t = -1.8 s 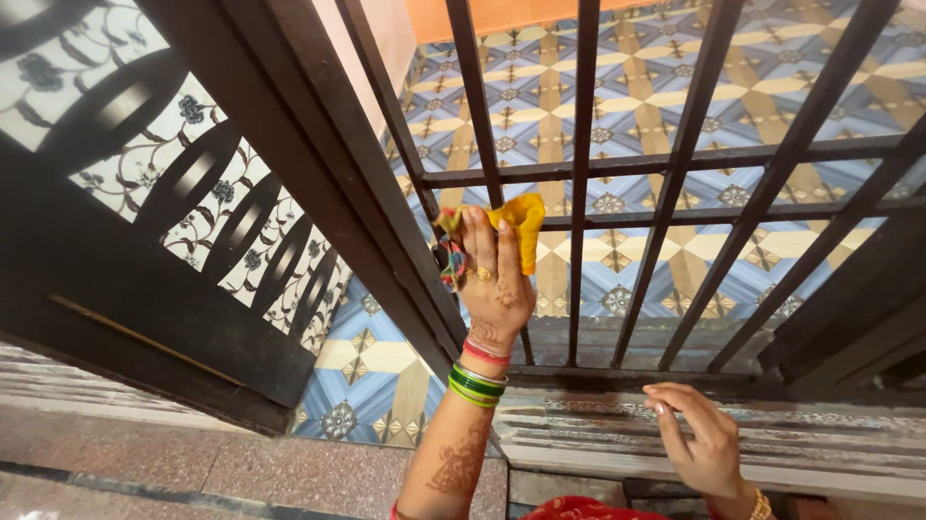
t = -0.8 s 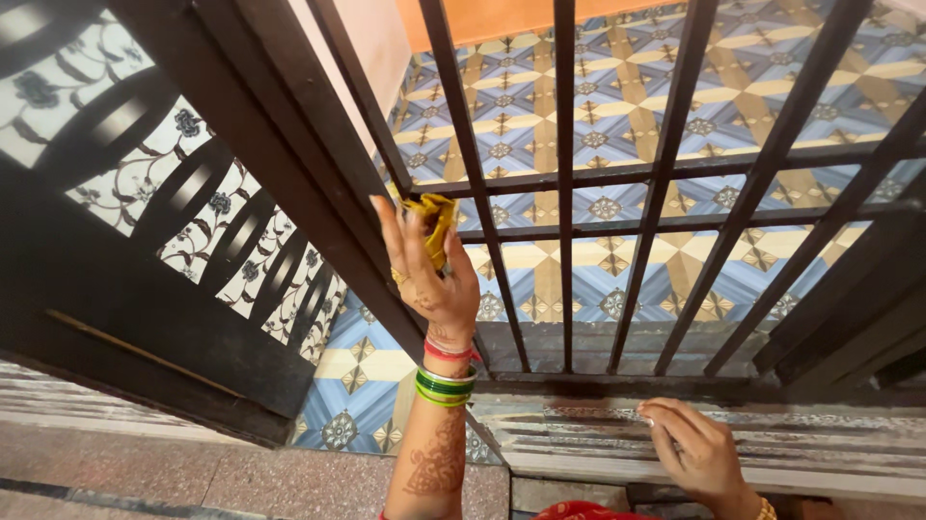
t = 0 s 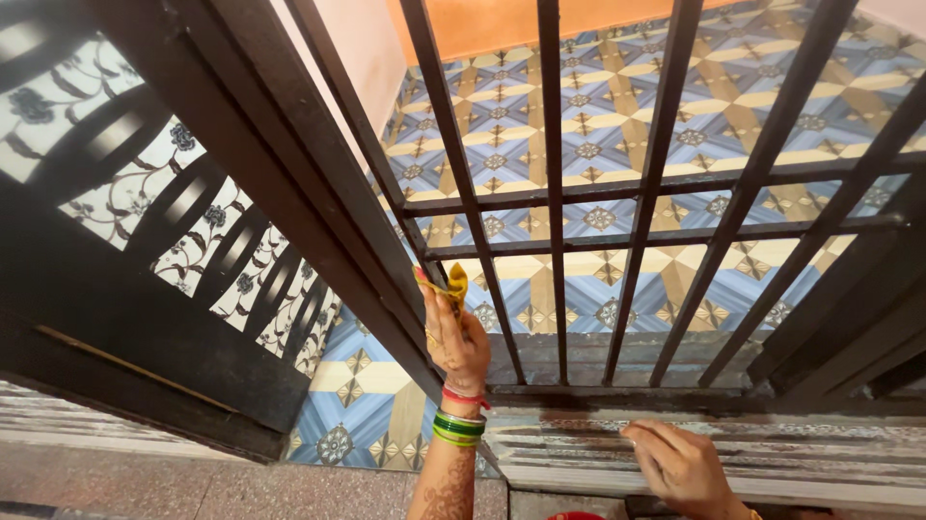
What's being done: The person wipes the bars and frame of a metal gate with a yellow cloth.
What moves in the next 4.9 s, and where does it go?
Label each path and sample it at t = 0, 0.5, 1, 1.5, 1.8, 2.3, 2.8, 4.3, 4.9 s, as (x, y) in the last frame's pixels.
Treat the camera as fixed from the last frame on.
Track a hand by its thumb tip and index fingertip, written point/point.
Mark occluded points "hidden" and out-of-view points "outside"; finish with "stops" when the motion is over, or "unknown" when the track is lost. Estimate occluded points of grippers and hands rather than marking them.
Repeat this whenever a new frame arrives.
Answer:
yellow patterned cloth: (449, 285) (476, 319) (470, 336) (451, 307) (434, 309) (452, 296) (438, 271) (447, 272) (437, 279)
left hand: (456, 309)/(437, 292) (494, 336)/(472, 316) (479, 349)/(441, 318) (438, 322)/(419, 333) (421, 334)/(425, 333) (463, 296)/(411, 270) (440, 273)/(393, 249) (449, 281)/(403, 252) (446, 291)/(430, 262)
right hand: (634, 440)/(626, 431) (629, 447)/(624, 437) (611, 450)/(607, 441) (617, 454)/(611, 445) (622, 456)/(616, 447) (624, 462)/(614, 450) (625, 466)/(616, 452) (674, 313)/(713, 272) (673, 315)/(711, 272)

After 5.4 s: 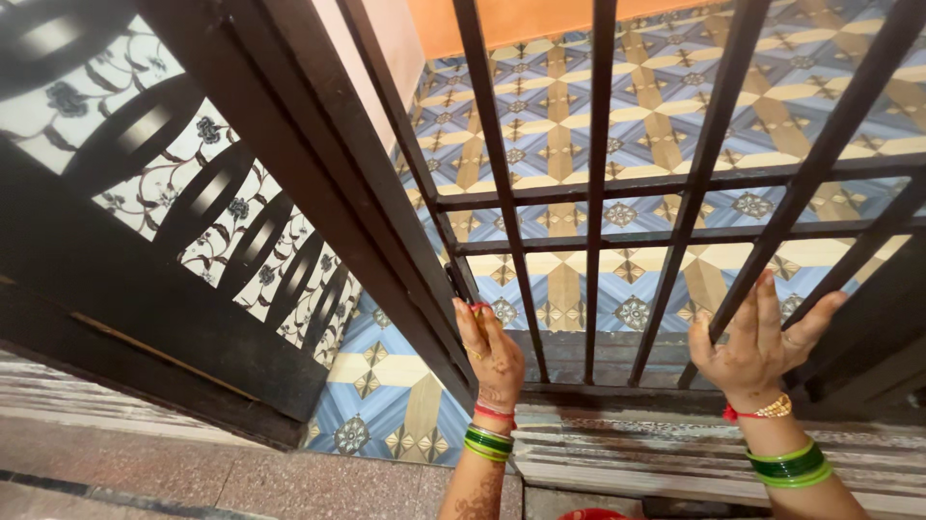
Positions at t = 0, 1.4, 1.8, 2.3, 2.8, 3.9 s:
yellow patterned cloth: (479, 313) (514, 268) (525, 311) (533, 346) (540, 369) (592, 279)
left hand: (488, 325)/(484, 305) (529, 283)/(528, 255) (539, 317)/(537, 301) (542, 351)/(540, 337) (548, 373)/(545, 355) (598, 294)/(607, 272)

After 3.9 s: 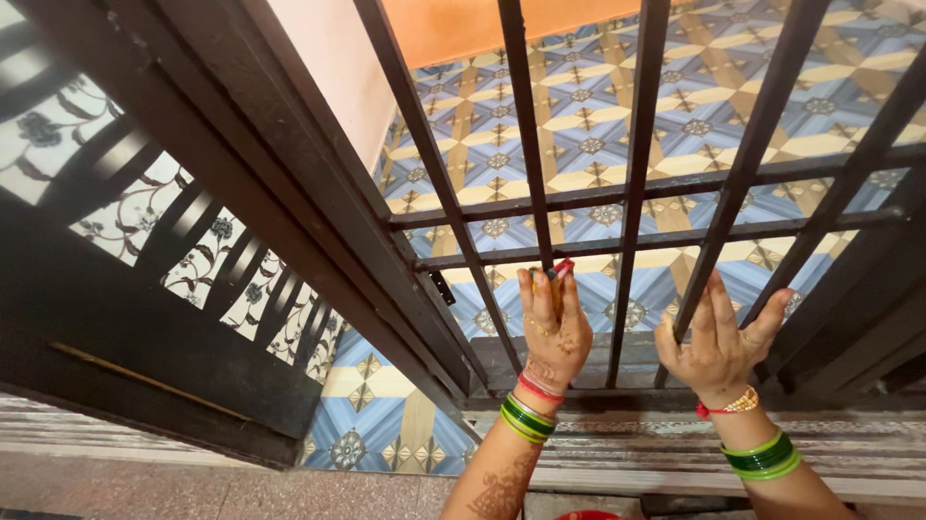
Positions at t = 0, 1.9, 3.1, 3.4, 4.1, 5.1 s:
yellow patterned cloth: (554, 282) (605, 361) (633, 284) (629, 307) (624, 338) (621, 350)
left hand: (561, 296)/(566, 274) (636, 363)/(648, 361) (643, 286)/(658, 263) (645, 324)/(655, 319) (629, 341)/(641, 340) (644, 402)/(586, 342)
right hand: (670, 315)/(702, 275) (667, 312)/(700, 273) (662, 316)/(701, 279) (660, 316)/(701, 280) (667, 320)/(699, 283) (638, 375)/(631, 333)

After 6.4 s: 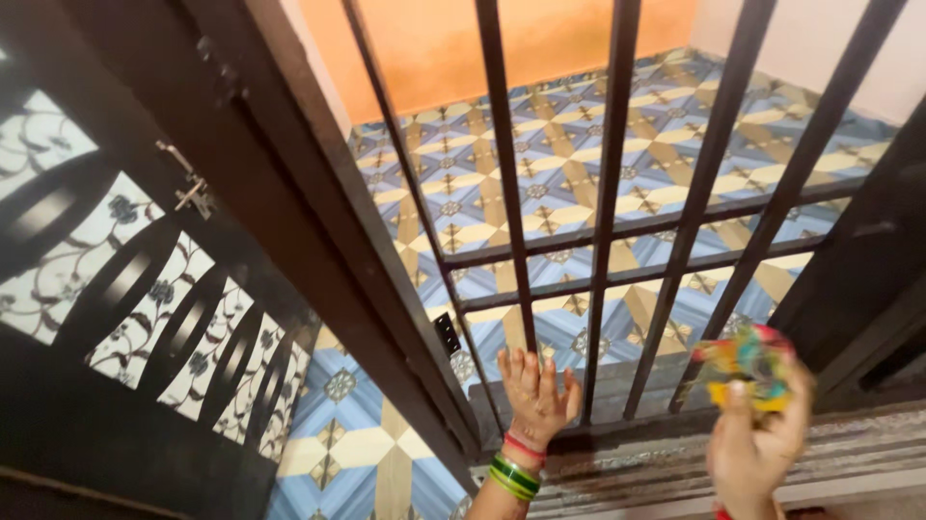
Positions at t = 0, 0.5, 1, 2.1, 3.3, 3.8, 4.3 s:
yellow patterned cloth: (747, 368) (729, 297) (684, 381) (797, 292) (711, 316) (733, 403) (666, 319)
left hand: (566, 370)/(550, 357) (555, 371)/(552, 363) (561, 359)/(530, 358) (532, 347)/(507, 343) (535, 351)/(512, 344) (534, 351)/(517, 344) (532, 357)/(517, 355)
right hand: (732, 375)/(765, 346) (723, 296)/(745, 269) (675, 383)/(685, 363) (793, 304)/(788, 264) (706, 313)/(698, 292) (725, 406)/(738, 380) (670, 321)/(667, 283)

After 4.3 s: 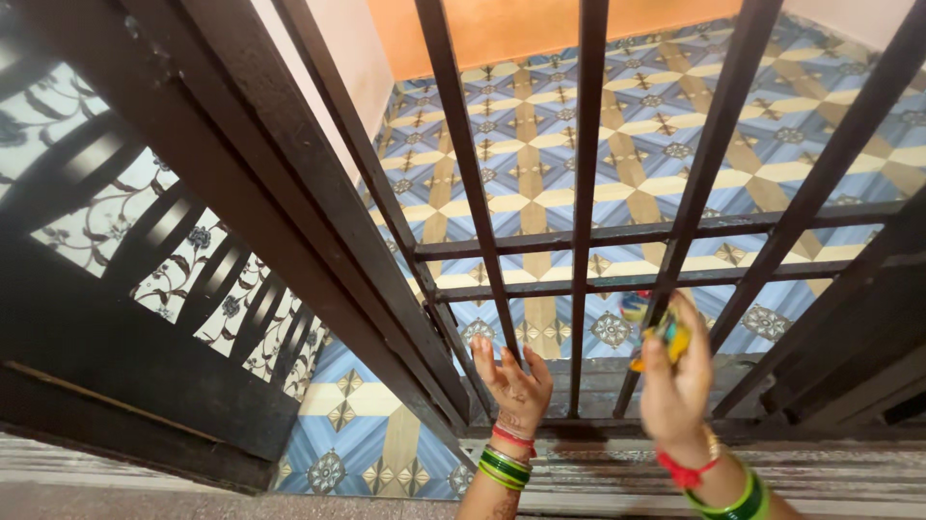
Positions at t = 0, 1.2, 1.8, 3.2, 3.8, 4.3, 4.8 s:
yellow patterned cloth: (657, 329) (640, 437) (577, 346) (553, 419) (549, 385) (533, 345) (523, 332)
left hand: (522, 347)/(502, 344) (529, 362)/(510, 360) (520, 355)/(494, 332) (524, 408)/(492, 347) (518, 404)/(495, 354) (517, 407)/(495, 359) (525, 413)/(491, 363)
right hand: (661, 332)/(665, 291) (627, 443)/(641, 410) (567, 359)/(594, 307) (548, 417)/(555, 391) (543, 384)/(542, 356) (522, 346)/(523, 314) (499, 339)/(504, 334)

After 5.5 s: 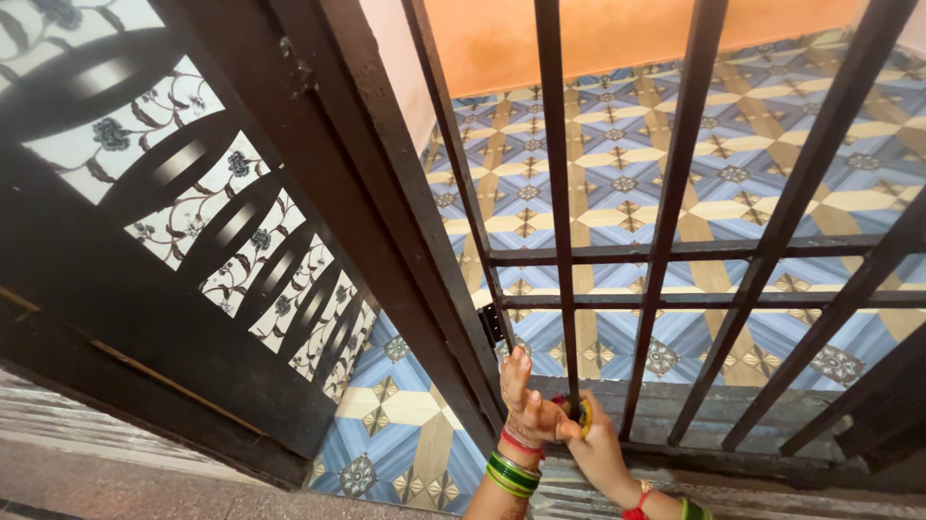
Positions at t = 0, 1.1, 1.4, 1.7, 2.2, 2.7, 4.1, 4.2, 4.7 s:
yellow patterned cloth: (576, 413) (719, 373) (700, 413) (697, 452) (921, 343) (809, 363) outside outside outside
left hand: (579, 433)/(536, 391) (576, 430)/(536, 388) (573, 415)/(538, 379) (572, 415)/(541, 380) (571, 412)/(542, 379) (574, 414)/(543, 380) (569, 391)/(532, 368) stops
right hand: (564, 422)/(568, 405) (673, 381)/(687, 359) (665, 437)/(660, 408) (687, 485)/(665, 453) (846, 355)/(922, 337) (786, 375)/(787, 358) outside outside outside

